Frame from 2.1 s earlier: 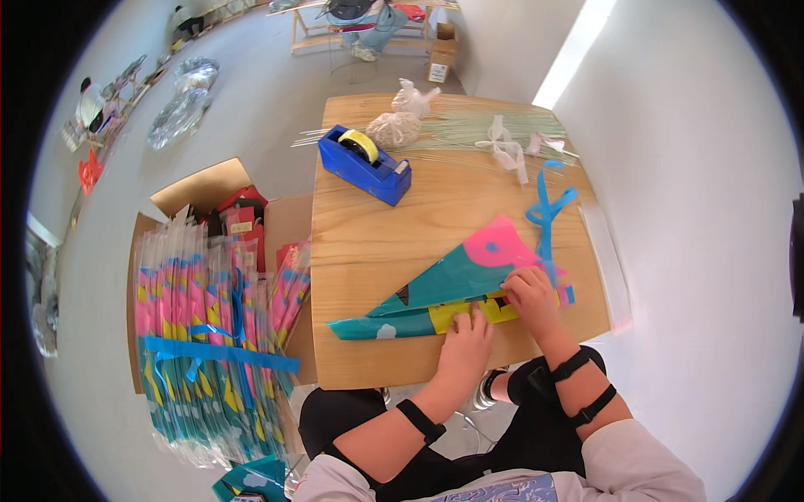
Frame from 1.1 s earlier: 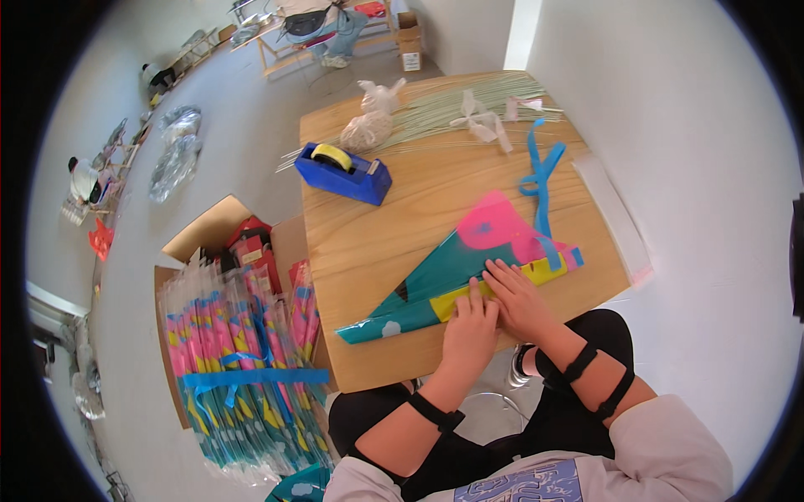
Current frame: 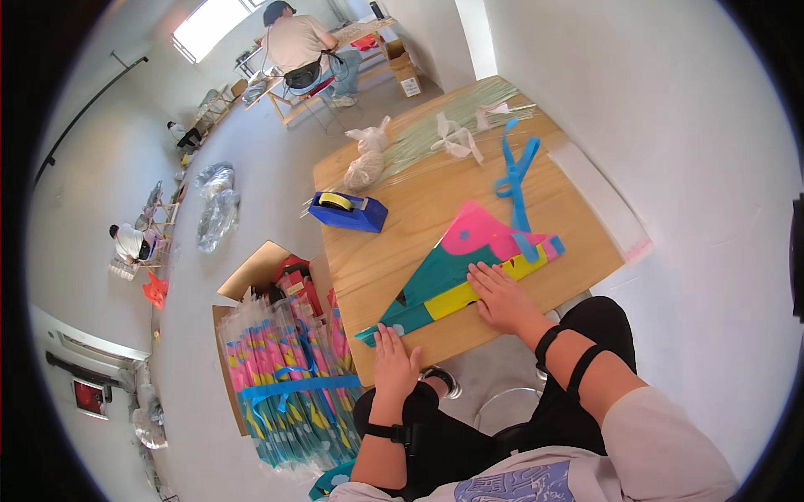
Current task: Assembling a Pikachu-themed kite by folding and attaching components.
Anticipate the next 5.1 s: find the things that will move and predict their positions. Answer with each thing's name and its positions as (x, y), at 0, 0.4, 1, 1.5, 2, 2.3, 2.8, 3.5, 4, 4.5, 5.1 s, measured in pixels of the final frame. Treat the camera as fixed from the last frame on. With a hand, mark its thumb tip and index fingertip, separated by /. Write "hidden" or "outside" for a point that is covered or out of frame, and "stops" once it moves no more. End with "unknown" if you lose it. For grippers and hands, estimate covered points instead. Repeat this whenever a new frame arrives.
blue ribbon: (515, 179) (515, 179) (515, 179) (508, 183) (513, 180) (516, 171) (522, 176) (526, 161) stops
left hand: (418, 350)/(389, 329) (464, 323)/(449, 294) (477, 322)/(463, 292) stops
right hand: (480, 302)/(471, 275) (481, 301)/(471, 275) (511, 281)/(497, 263) (530, 242)/(541, 236) (560, 200)/(553, 197) (567, 111)/(551, 83) (530, 147)/(517, 132) (408, 155)/(398, 155) (398, 145)/(401, 146) (400, 156)/(397, 156) (401, 153)/(395, 152)

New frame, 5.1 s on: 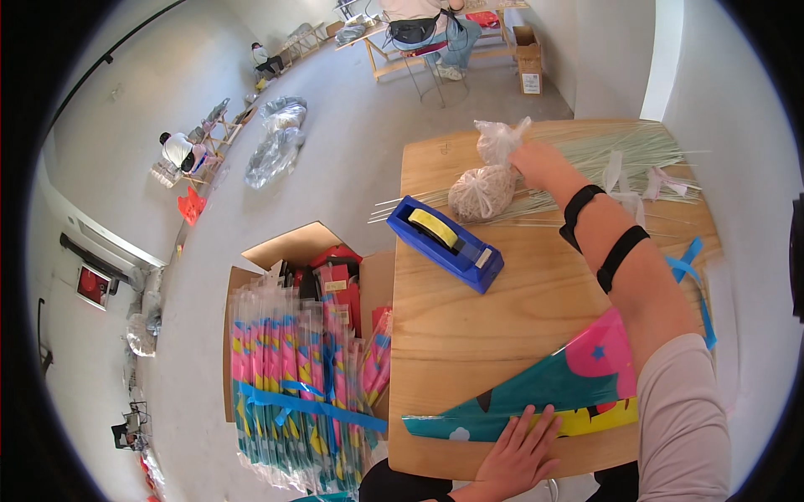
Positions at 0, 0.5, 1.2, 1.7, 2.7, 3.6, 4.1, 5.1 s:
teal, pink and yellow kite: (555, 387) (556, 385) (556, 379) (554, 382) (575, 374) (563, 385) stops
long thin kite rod: hidden hidden hidden (598, 196) (522, 385) (515, 399) stops
short thin stick: hidden hidden hidden hidden (596, 239) (596, 239) (596, 239) (608, 218)
left hand: (558, 464)/(558, 418) (558, 457)/(557, 416) (560, 451)/(557, 412) (558, 447)/(557, 409) (550, 447)/(551, 417) (560, 456)/(560, 415) stops
right hand: (529, 174)/(522, 169) (538, 157)/(535, 157) (549, 189)/(548, 188) (567, 222)/(568, 216) (477, 380)/(472, 377) (588, 193)/(568, 188) (596, 150)/(591, 152) (623, 167)/(621, 163)

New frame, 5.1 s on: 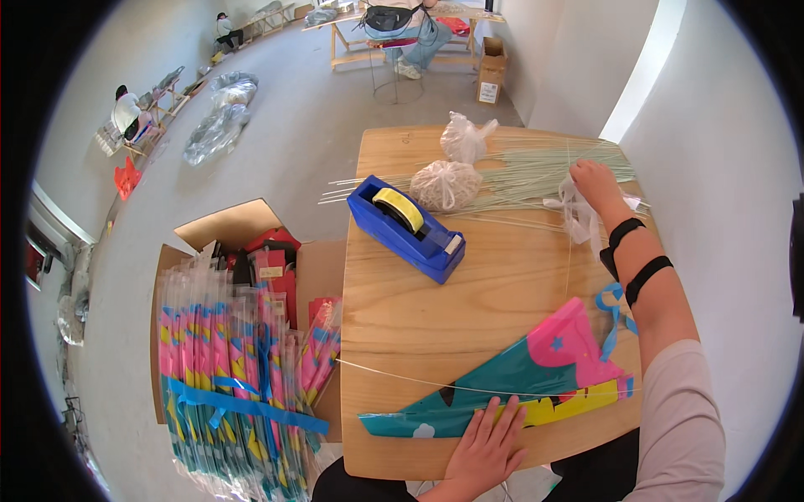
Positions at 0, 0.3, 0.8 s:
short thin stick: (569, 220) (567, 221) (553, 225)
right hand: (578, 178)/(576, 175) (577, 186)/(574, 185) (565, 201)/(566, 201)

